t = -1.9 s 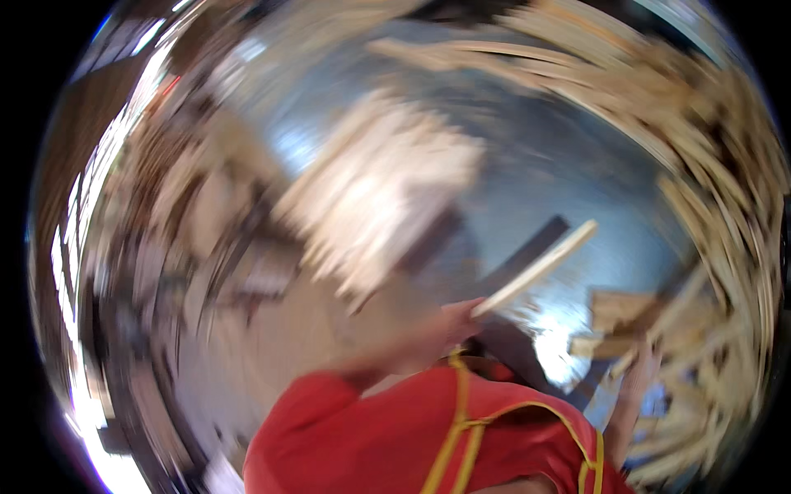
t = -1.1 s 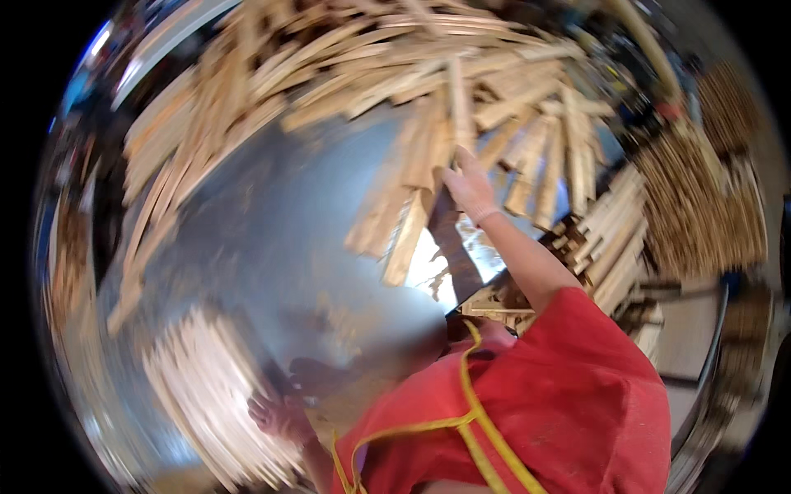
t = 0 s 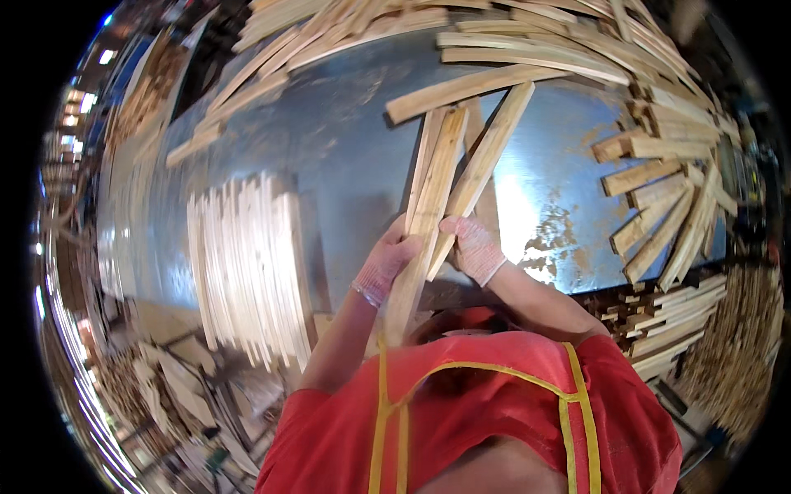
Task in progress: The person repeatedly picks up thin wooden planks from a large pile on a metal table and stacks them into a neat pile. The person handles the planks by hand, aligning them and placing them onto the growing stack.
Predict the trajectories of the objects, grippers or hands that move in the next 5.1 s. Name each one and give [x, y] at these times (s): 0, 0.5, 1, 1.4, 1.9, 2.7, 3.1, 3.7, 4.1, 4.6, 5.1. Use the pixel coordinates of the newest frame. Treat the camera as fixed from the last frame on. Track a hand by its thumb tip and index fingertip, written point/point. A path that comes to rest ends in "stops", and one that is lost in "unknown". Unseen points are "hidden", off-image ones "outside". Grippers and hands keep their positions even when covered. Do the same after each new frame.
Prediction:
narrow wooden plank: [480, 177] [363, 223] [309, 262] [309, 262] [309, 262] hidden hidden hidden hidden hidden hidden
knotty wooden planks: [425, 216] [349, 220] [296, 254] [296, 254] [296, 254] hidden hidden hidden hidden hidden hidden
tan wooden plank: [482, 185] [482, 185] [482, 185] [459, 147] [396, 225] [326, 257] [327, 252] [327, 252] hidden hidden hidden
golden wooden plank: [476, 86] [476, 86] [476, 86] [476, 86] [437, 128] [409, 146] [407, 152] [448, 178] stops
light brown wooden plank: [525, 58] [525, 58] [525, 58] [525, 58] [500, 148] [466, 160] [407, 166] [385, 179] [337, 235] [312, 278] hidden
pale knotted wooden plank: [531, 44] [531, 44] [531, 44] [509, 52] [516, 113] hidden hidden hidden hidden hidden hidden
thin pale wooden plank: hidden hidden hidden hidden hidden hidden hidden [527, 62] [485, 117] [309, 243] [325, 256]
long wooden plank: hidden hidden hidden hidden hidden hidden hidden [530, 57] [504, 123] [397, 245] [374, 167]
left hand: [422, 239]/[427, 217] [374, 268]/[341, 242] [370, 250]/[351, 219] [482, 245]/[478, 214] [401, 273]/[413, 259] [354, 300]/[327, 278] [414, 210]/[411, 199] [418, 217]/[415, 216] [351, 303]/[331, 280] [342, 304]/[338, 282] [379, 275]/[374, 249]
right hand: [442, 225]/[432, 218] [369, 333]/[373, 321] [521, 79]/[536, 58] [519, 65]/[534, 48] [539, 130]/[527, 99] [417, 199]/[408, 157] [434, 192]/[425, 156] [547, 86]/[539, 52] [492, 129]/[492, 110] [373, 227]/[390, 227] [386, 293]/[377, 279]

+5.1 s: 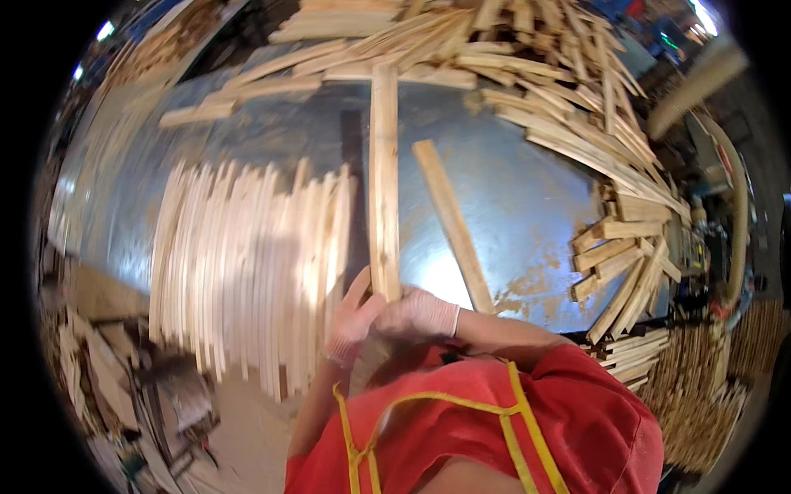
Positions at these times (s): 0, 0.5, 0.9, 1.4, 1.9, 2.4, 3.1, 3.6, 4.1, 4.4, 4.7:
golden wooden plank: [455, 228] [439, 225] [404, 240] [369, 285] [331, 297] [273, 264] [217, 245] [187, 258] stops
long wooden plank: [384, 198] [335, 280] [335, 280] [335, 280] hidden hidden hidden hidden hidden hidden hidden
slim wooden plank: hidden [556, 147] [535, 144] [373, 276] [351, 294] [339, 273] [339, 273] hidden hidden hidden hidden
thin wooden strip: hidden hidden hidden hidden [558, 177] [558, 177] [476, 202] [337, 311] hidden hidden hidden
bundle of aligned wooden planks: hidden hidden hidden hidden hidden [325, 273] [325, 273] [331, 287] [356, 267] [360, 240] [354, 156]
left hand: [379, 297]/[374, 272] [493, 303]/[485, 276] [416, 300]/[394, 275] [368, 340]/[358, 327] [308, 385]/[322, 372] [280, 347]/[290, 340] [212, 329]/[199, 320] [275, 366]/[285, 364] [318, 280]/[299, 284] [339, 252]/[307, 248] [324, 184]/[276, 157]
right hand: [384, 314]/[374, 300] [545, 147]/[551, 125] [543, 159]/[541, 146] [372, 226]/[373, 222] [357, 268]/[364, 243] [486, 156]/[493, 130] [475, 168]/[473, 171] [374, 254]/[381, 240] [383, 227]/[391, 219] [388, 216]/[389, 209] [424, 132]/[436, 114]

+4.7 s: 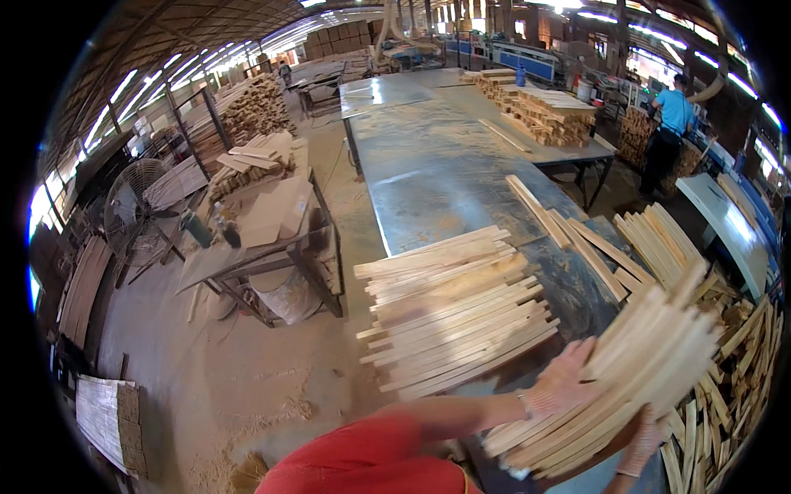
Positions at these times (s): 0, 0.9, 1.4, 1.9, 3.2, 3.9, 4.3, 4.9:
bundle of aligned wooden planks: [612, 383] [503, 414] [504, 418] [469, 331] [439, 254] stops
long pale wooden plank: [662, 401] [662, 401] [662, 401] [662, 401] [502, 314] [435, 287] stops
short wooden plank: [538, 211] [538, 211] [538, 211] [538, 211] [538, 211] [538, 211] [523, 216] [549, 212]
long tan wooden plank: [583, 253] [583, 253] [583, 253] [583, 253] [583, 253] [583, 253] [583, 253] [578, 316]
long golden wooden plank: hidden hidden hidden hidden [616, 247] [610, 244] [600, 242] [591, 309]
left hand: [600, 389]/[590, 338] [454, 383]/[469, 375] [437, 449]/[458, 427] [441, 370]/[451, 351] [501, 322]/[499, 312] [527, 244]/[533, 225] [537, 240]/[537, 232] [540, 236]/[538, 233]
right hand: [648, 406]/[659, 398] [518, 464]/[534, 453] [485, 439]/[485, 451] [442, 366]/[446, 366] [490, 342]/[504, 330] [621, 274]/[629, 269] [595, 259]/[600, 258] [569, 326]/[581, 333]

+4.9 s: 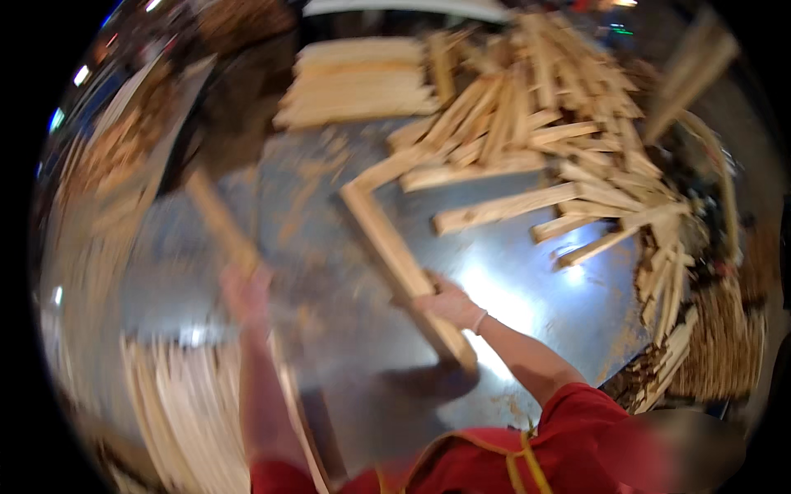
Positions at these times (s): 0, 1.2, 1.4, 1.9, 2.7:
short wooden plank: [229, 228] [341, 283] hidden hidden hidden
long tan wooden plank: [402, 274] [439, 323] [424, 366] [400, 423] [314, 421]
long golden wooden plank: [414, 269] [452, 326] [459, 374] [425, 418] [328, 427]
left hand: [258, 265]/[251, 260] [394, 362]/[382, 346] [457, 424]/[445, 405] [410, 474]/[404, 451] [354, 484]/[326, 474]
right hand: [415, 301]/[421, 272] [449, 352]/[452, 321] [458, 377]/[444, 371] [423, 429]/[411, 423] [344, 458]/[336, 429]

